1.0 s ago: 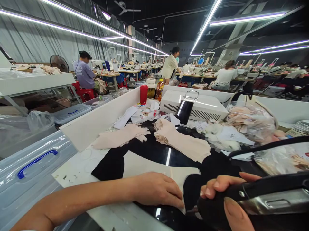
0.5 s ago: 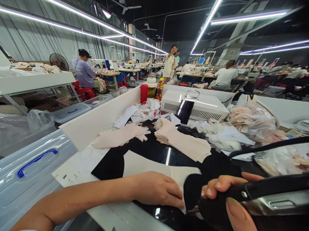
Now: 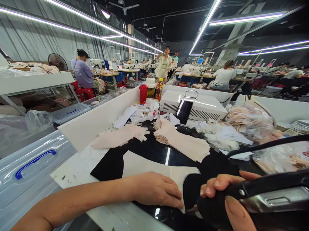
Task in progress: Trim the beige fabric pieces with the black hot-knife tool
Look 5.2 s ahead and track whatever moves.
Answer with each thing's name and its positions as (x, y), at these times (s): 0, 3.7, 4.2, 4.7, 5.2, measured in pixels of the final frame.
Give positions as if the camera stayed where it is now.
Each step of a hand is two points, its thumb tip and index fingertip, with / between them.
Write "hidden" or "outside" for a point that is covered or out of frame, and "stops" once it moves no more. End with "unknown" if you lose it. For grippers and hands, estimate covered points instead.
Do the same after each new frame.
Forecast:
black hot-knife tool: (258, 199) hidden hidden outside (270, 156)
left hand: (175, 201)/(180, 208) (172, 214)/(176, 203) (178, 219)/(180, 209) (184, 205)/(186, 202) (195, 199)/(197, 186)

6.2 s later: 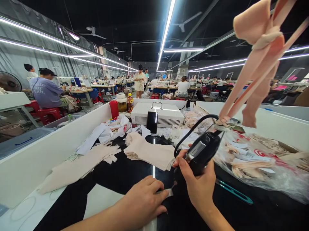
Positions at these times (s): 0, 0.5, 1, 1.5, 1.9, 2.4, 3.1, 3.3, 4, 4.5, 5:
black hot-knife tool: (201, 153) (203, 152) (200, 153) (201, 153) (202, 153) (204, 157) (202, 158) (202, 159) (206, 164) (197, 160) (197, 160)
left hand: (166, 214)/(168, 194) (165, 213)/(167, 194) (166, 214)/(167, 195) (165, 214)/(167, 195) (165, 214)/(167, 195) (165, 213)/(166, 195) (164, 213)/(166, 195) (163, 212)/(167, 195) (161, 214)/(160, 204) stops
right hand: (177, 156)/(189, 151) (178, 155)/(190, 150) (177, 156)/(189, 152) (177, 155)/(189, 152) (177, 156)/(189, 151) (180, 158)/(191, 154) (178, 159)/(189, 156) (177, 160)/(190, 156) (181, 162)/(196, 159) (173, 158)/(189, 152) (173, 157)/(188, 153)

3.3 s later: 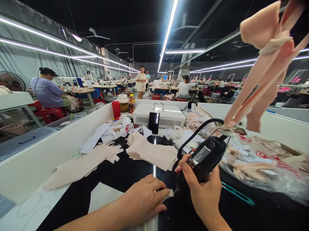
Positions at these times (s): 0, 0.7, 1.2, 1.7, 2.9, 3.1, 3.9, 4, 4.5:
black hot-knife tool: (206, 158) (210, 164) (201, 160) (200, 159) (208, 164) (207, 166) (208, 166) (208, 166) (212, 171)
left hand: (166, 212)/(170, 195) (164, 213)/(162, 203) (166, 214)/(162, 204) (166, 212)/(163, 203) (164, 213)/(163, 202) (164, 211)/(162, 203) (163, 212)/(162, 204) (163, 212)/(162, 204) (148, 212)/(146, 220)
right hand: (181, 160)/(194, 156) (185, 161)/(199, 159) (177, 157)/(193, 152) (176, 156)/(191, 153) (183, 159)/(196, 154) (183, 163)/(197, 157) (185, 162)/(198, 157) (185, 161)/(197, 158) (186, 166)/(200, 161)

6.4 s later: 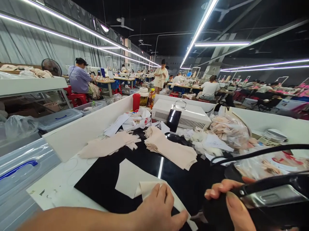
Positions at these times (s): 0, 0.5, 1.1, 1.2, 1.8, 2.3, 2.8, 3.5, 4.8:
black hot-knife tool: (250, 192) (240, 181) (230, 173) (229, 172) (221, 165) (215, 158) (213, 158) (214, 159) (253, 205)
beige fabric piece: (147, 187) (147, 185) (146, 185) (146, 185) (147, 185) (147, 185) (147, 186) (146, 184) (150, 194)
left hand: (185, 230)/(184, 206) outside/(184, 207) (180, 224)/(182, 209) (181, 226)/(182, 208) (181, 228)/(184, 207) (180, 213)/(173, 194) (180, 213)/(174, 194) (179, 214)/(176, 196) (160, 206)/(157, 210)

